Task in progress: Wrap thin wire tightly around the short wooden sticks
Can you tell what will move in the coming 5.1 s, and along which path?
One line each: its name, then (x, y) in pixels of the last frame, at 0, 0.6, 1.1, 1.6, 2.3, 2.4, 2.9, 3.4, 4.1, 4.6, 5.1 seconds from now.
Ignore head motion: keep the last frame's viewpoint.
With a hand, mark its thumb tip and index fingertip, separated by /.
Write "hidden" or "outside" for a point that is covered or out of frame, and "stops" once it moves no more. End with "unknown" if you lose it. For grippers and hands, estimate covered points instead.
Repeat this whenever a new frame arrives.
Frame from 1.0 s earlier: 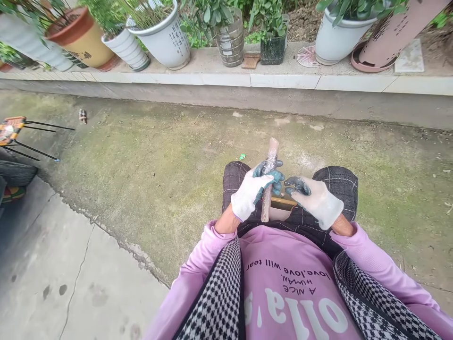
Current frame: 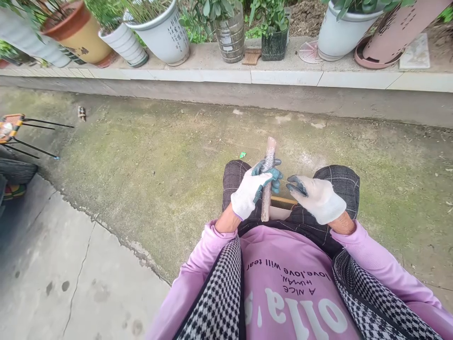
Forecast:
wooden stick with thick wire coil: (268, 178) (274, 177) (267, 182) (268, 183) (266, 181) (264, 183) (260, 177) (248, 150) (165, 164) (105, 174) (154, 166)
thin silver wire strand: hidden hidden hidden (284, 188) (284, 186) (284, 185) (286, 172) (278, 163) (187, 140) (194, 157) (202, 134)
left hand: (281, 178)/(280, 165) (284, 188)/(280, 179) (282, 187)/(278, 177) (282, 187)/(279, 177) (280, 185)/(277, 175) (279, 184)/(275, 176) (270, 178)/(273, 167) (260, 158)/(257, 141) unknown
right hand: (292, 188)/(289, 187) (294, 191)/(290, 191) (293, 190)/(289, 189) (294, 191)/(290, 189) (296, 188)/(290, 189) (297, 188)/(292, 188) (307, 176)/(302, 179) (302, 175)/(298, 176) (305, 163)/(301, 166) (301, 154)/(302, 156) (311, 149)/(310, 150)

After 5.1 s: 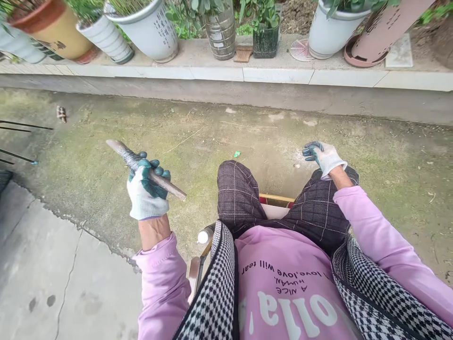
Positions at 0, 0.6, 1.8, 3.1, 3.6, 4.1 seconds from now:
wooden stick with thick wire coil: (145, 169) (229, 163) (198, 138) (273, 156) (269, 158) (274, 159)
thin silver wire strand: (195, 134) (282, 124) (229, 107) (298, 157) (283, 175) (283, 175)
left hand: (153, 162)/(143, 159) (240, 163)/(233, 151) (194, 122)/(190, 124) (293, 163)/(281, 150) (285, 158)/(272, 151) (292, 166)/(282, 153)
right hand: (305, 147)/(304, 148) (313, 154)/(311, 139) (322, 158)/(323, 155) (310, 166)/(308, 170) (290, 177)/(288, 172) (288, 180)/(285, 183)

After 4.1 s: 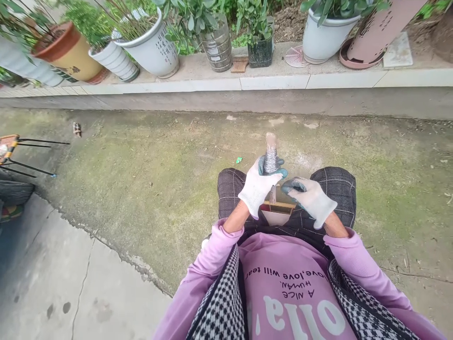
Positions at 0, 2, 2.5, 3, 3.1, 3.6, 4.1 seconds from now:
wooden stick with thick wire coil: (271, 167) hidden hidden (290, 201) stops
thin silver wire strand: (281, 183) hidden hidden hidden hidden (291, 186) (284, 190)
left hand: (289, 174)/(278, 161) (281, 200)/(286, 199) (277, 196)/(276, 197) (281, 197)/(278, 195) (277, 192)/(277, 193) (284, 197)/(287, 196) (274, 182)/(277, 182)

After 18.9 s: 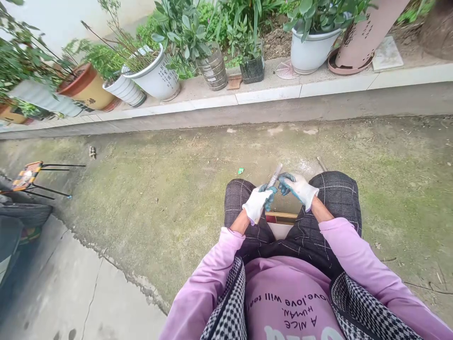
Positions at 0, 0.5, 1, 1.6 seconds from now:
wooden stick with small wire wrap: (268, 190) (260, 187) (257, 188) (261, 194)
left hand: (278, 189)/(274, 191) (269, 179)/(270, 182) (266, 180)/(263, 178) (268, 200)/(267, 197)
right hand: (276, 178)/(279, 182) (279, 188)/(279, 189) (279, 191)/(278, 194) (281, 170)/(281, 172)

